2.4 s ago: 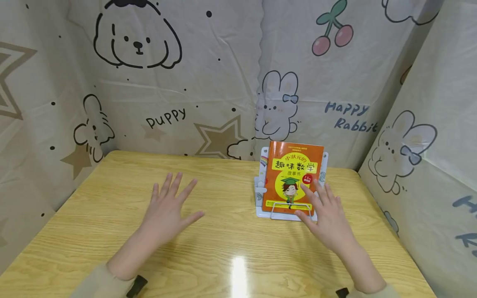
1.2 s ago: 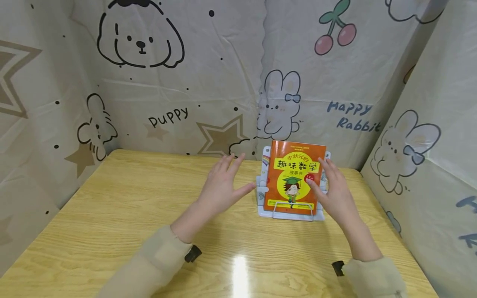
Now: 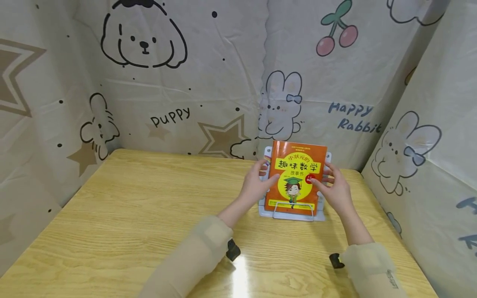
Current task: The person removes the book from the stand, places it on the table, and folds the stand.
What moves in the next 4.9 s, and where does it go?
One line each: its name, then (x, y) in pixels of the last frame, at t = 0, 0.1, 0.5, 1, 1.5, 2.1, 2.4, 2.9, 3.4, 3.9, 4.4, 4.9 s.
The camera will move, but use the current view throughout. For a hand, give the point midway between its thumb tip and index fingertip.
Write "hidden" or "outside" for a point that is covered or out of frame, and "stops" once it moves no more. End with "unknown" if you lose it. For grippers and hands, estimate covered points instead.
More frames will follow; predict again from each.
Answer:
orange children's math book: (296, 177) (296, 177) (296, 177) (296, 177) (296, 177) (297, 177) (297, 176) (298, 175) (299, 171) (300, 164) (303, 153) (302, 145)
left hand: (271, 167) (272, 167) (272, 168) (271, 167) (272, 168) (274, 169) (272, 170) (271, 167) (271, 164) (272, 157) (274, 148) (272, 138)
right hand: (317, 169) (317, 169) (317, 172) (316, 172) (316, 172) (315, 173) (316, 171) (317, 168) (318, 164) (319, 156) (324, 146) (323, 138)

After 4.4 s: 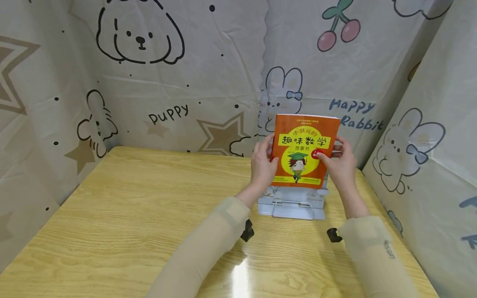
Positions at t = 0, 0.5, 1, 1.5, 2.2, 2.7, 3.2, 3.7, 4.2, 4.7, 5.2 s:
orange children's math book: (303, 151) (302, 143) (297, 138) (291, 136) (278, 136) (261, 139) (246, 149) (233, 158) (219, 167) (211, 177) (205, 183)
left hand: (274, 146) (271, 136) (266, 131) (260, 128) (244, 127) (227, 129) (214, 137) (201, 146) (189, 157) (185, 166) (183, 171)
right hand: (324, 144) (324, 135) (323, 131) (318, 129) (308, 127) (293, 134) (278, 143) (265, 153) (249, 162) (240, 171) (234, 176)

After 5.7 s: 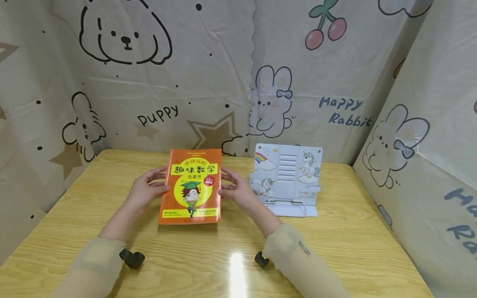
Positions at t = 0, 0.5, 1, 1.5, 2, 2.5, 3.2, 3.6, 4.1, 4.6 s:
orange children's math book: (192, 185) (189, 186) (187, 186) (184, 188) (182, 189) (180, 190) (176, 191) stops
left hand: (171, 175) (169, 178) (167, 178) (165, 179) (165, 181) (165, 183) (162, 177) (170, 168) (180, 167) (192, 168)
right hand: (220, 178) (216, 180) (213, 181) (209, 182) (209, 184) (208, 186) (209, 186) (214, 177) (227, 168) (247, 160)

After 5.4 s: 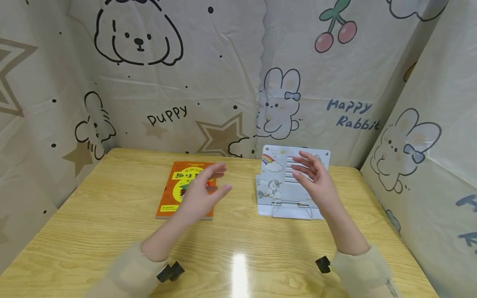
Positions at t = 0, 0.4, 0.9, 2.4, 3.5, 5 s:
left hand: (230, 175) (244, 179) (253, 176) (259, 175) (260, 175) (254, 177)
right hand: (294, 161) (310, 161) (322, 164) (323, 174) (321, 178) (313, 174)

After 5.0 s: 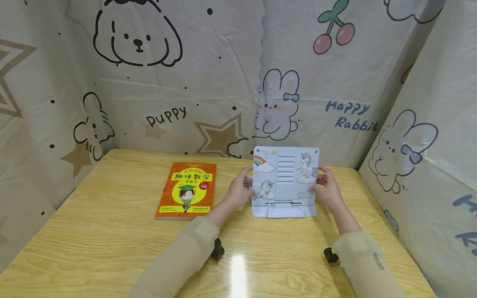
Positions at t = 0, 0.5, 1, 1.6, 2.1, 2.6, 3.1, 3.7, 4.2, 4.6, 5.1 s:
pale blue unicorn book stand: (285, 182) (282, 182) (280, 182) (278, 182) (276, 183) stops
left hand: (253, 177) (252, 179) (250, 182) (249, 185) (250, 187) (250, 185) (246, 165) (248, 162) (248, 163) (248, 165) (249, 168)
right hand: (312, 175) (309, 173) (306, 171) (303, 171) (301, 170) (302, 172) (299, 176) (283, 181) (282, 180) (281, 180) (277, 181)

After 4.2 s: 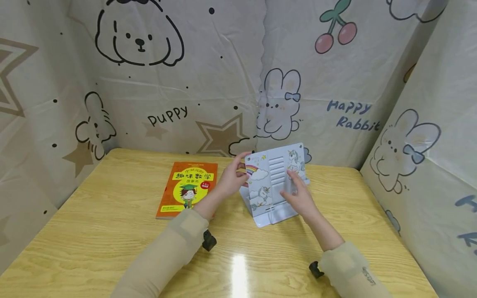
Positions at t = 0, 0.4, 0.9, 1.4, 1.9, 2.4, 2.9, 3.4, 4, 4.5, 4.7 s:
pale blue unicorn book stand: (277, 184) (276, 183) (275, 183) (275, 184) (274, 185) (272, 185) (271, 185) stops
left hand: (249, 163) (249, 164) (250, 167) (251, 170) (252, 173) (252, 176) (251, 178) (252, 181) (249, 174) stops
right hand: (283, 180) (283, 180) (279, 180) (276, 181) (274, 182) (272, 182) (270, 182) (269, 181) (269, 187) (261, 194) (261, 194)

